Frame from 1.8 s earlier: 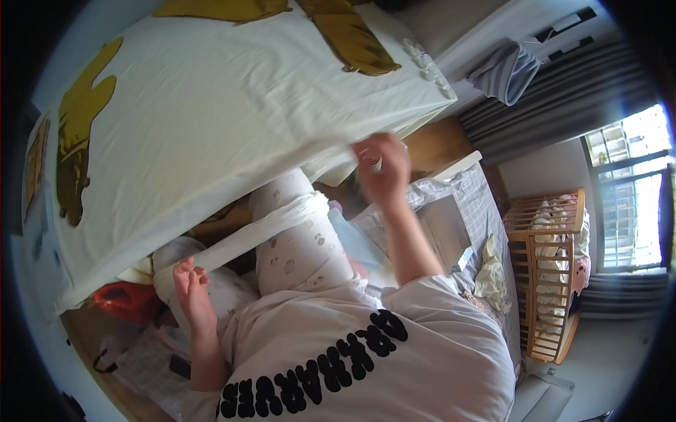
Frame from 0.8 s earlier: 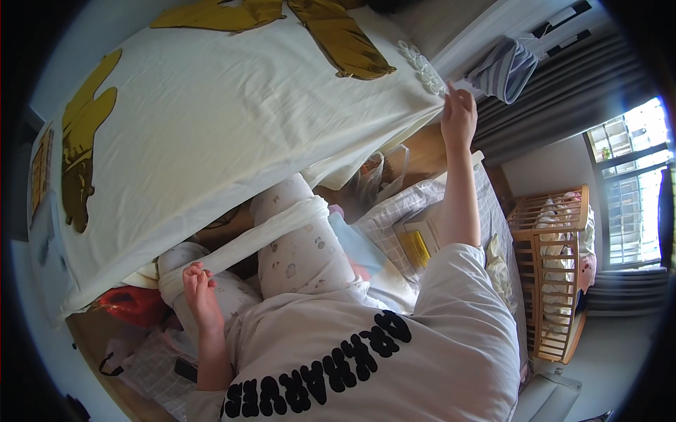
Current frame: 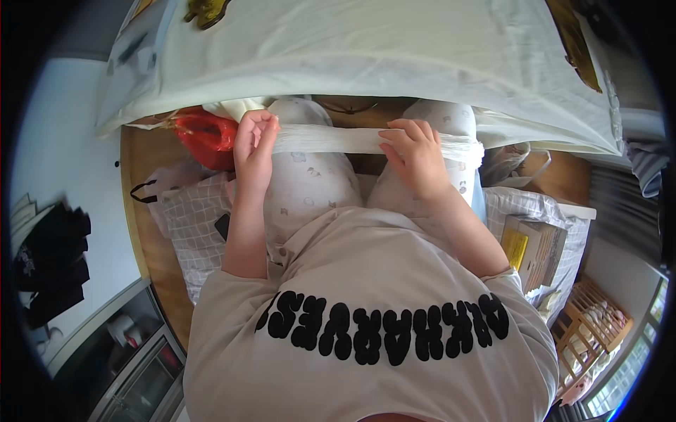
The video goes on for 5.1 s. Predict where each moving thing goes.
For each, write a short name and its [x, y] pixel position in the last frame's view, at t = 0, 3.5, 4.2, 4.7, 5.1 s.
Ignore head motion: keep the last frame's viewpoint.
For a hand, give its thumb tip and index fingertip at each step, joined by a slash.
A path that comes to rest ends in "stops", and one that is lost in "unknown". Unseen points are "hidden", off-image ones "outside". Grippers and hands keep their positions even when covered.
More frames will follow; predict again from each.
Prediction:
white string: hidden [357, 138] [332, 171] [303, 156] [340, 161]
left hand: [274, 120]/[273, 118] [140, 170]/[145, 174] [336, 183]/[334, 154] [281, 145]/[304, 174] [332, 169]/[329, 180]

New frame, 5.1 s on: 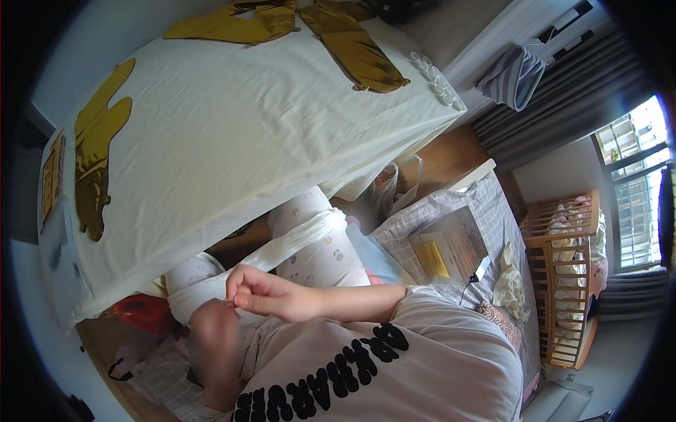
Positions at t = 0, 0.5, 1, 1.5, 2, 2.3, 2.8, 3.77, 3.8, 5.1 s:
white string: [226, 302] [209, 313] [228, 330] [223, 358] [221, 334] [222, 355] [216, 330] [206, 287] [205, 288] [225, 296]
left hand: [229, 306]/[235, 313] [187, 319]/[205, 335] [166, 337]/[207, 347] [192, 382]/[221, 357] [214, 349]/[213, 317] [188, 360]/[221, 357] [219, 336]/[210, 331] [214, 330]/[226, 304] [207, 331]/[224, 296] [253, 317]/[233, 301]
right hand: [238, 296]/[233, 301] [242, 322]/[238, 315] [247, 332]/[243, 327] [247, 330]/[247, 330] [242, 333]/[242, 336] [241, 329]/[241, 331] [239, 318]/[237, 322] [246, 306]/[245, 298] [246, 307]/[244, 300] [246, 299]/[243, 299]

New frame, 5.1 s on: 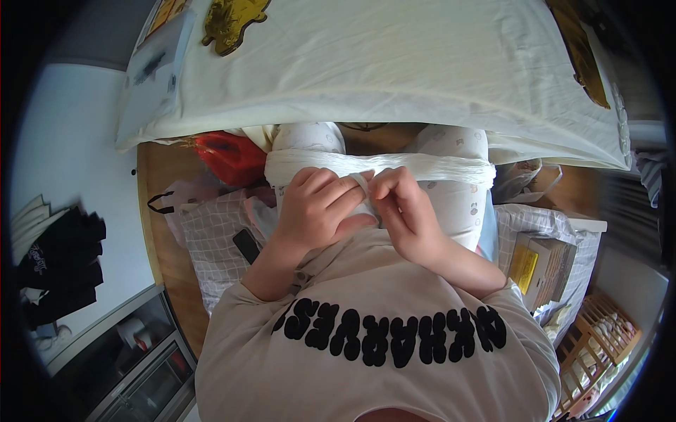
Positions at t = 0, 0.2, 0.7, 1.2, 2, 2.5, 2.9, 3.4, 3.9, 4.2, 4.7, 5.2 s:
white string: [360, 183] [355, 177] [371, 191] [391, 204] [397, 206] [400, 206] [574, 165] [622, 155] [622, 152] [622, 152] hidden hidden
left hand: [375, 221]/[361, 192] [375, 207]/[367, 175] [380, 204]/[389, 195] [392, 216]/[394, 209] [372, 200]/[355, 184] [393, 209]/[377, 189] [392, 213]/[387, 187] [404, 223]/[394, 210] [400, 205]/[396, 209] [399, 203]/[395, 210] [372, 180]/[378, 196] outside
right hand: [380, 199]/[382, 197] [374, 192]/[388, 175] [389, 199]/[393, 160] [391, 211]/[402, 201] [398, 208]/[392, 192] [416, 216]/[413, 206] [568, 168]/[575, 161] [619, 164]/[620, 159] [619, 170]/[626, 164] [615, 162]/[618, 159] [572, 182]/[577, 180] [426, 178]/[425, 171]

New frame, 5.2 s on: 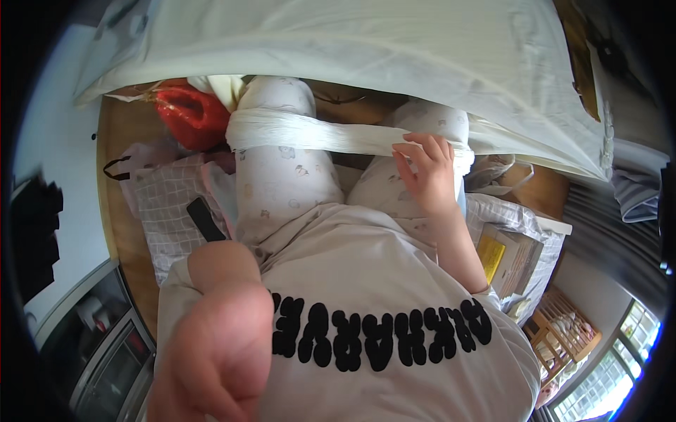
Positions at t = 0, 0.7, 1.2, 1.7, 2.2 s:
white string: hidden hidden [309, 97] [290, 109] [282, 105]
left hand: outside outside outside outside [281, 109]/[271, 101]
right hand: [402, 155]/[402, 147] [383, 148]/[382, 140] [343, 123]/[342, 119] [295, 117]/[301, 118] [292, 108]/[296, 112]

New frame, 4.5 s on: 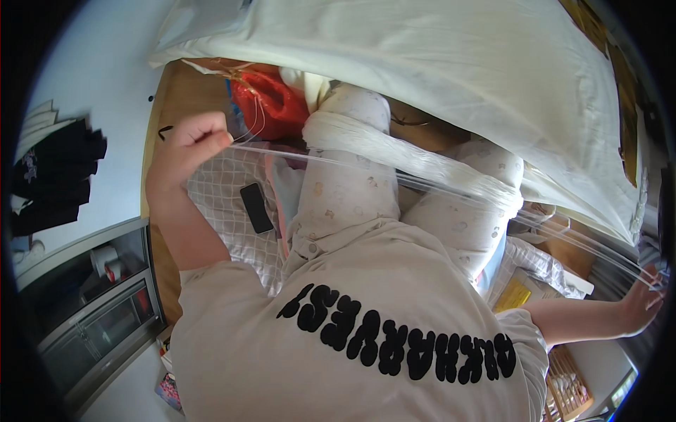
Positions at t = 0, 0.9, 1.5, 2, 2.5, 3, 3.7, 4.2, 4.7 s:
white string: [423, 185] [472, 171] [453, 177] [427, 175] [432, 151] [434, 168] [435, 184] [425, 160] [433, 163]
left hand: [232, 137]/[210, 145] [459, 183]/[464, 186] [437, 167]/[426, 188] [419, 141]/[426, 166] [415, 140]/[430, 164] [411, 154]/[444, 170] [418, 177]/[433, 194] [416, 145]/[433, 167] [424, 159]/[428, 166]

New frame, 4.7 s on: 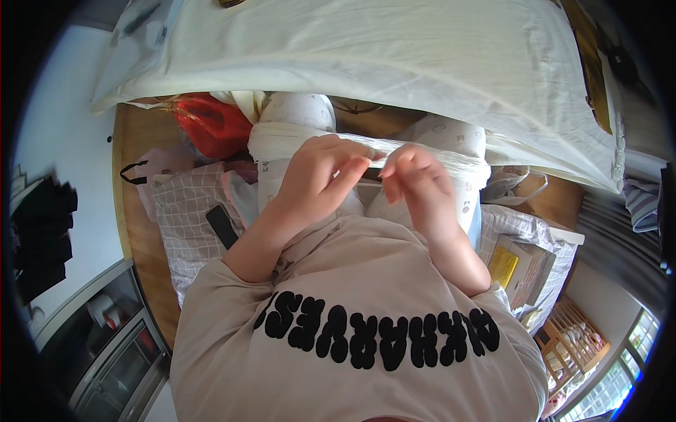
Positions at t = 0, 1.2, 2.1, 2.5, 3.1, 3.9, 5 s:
white string: [375, 155] [382, 154] [382, 156] [377, 146] [386, 161] [385, 175] [393, 196]
left hand: [361, 155]/[373, 158] [367, 161]/[382, 163] [384, 189]/[378, 165] [374, 170]/[374, 163] [381, 175]/[400, 149] [385, 185]/[392, 183] [382, 208]/[378, 182]
right hand: [408, 159]/[395, 177] [409, 169]/[398, 195] [405, 178]/[398, 196] [406, 167]/[398, 186] [385, 177]/[376, 186] [398, 166]/[387, 158] [394, 207]/[404, 197]

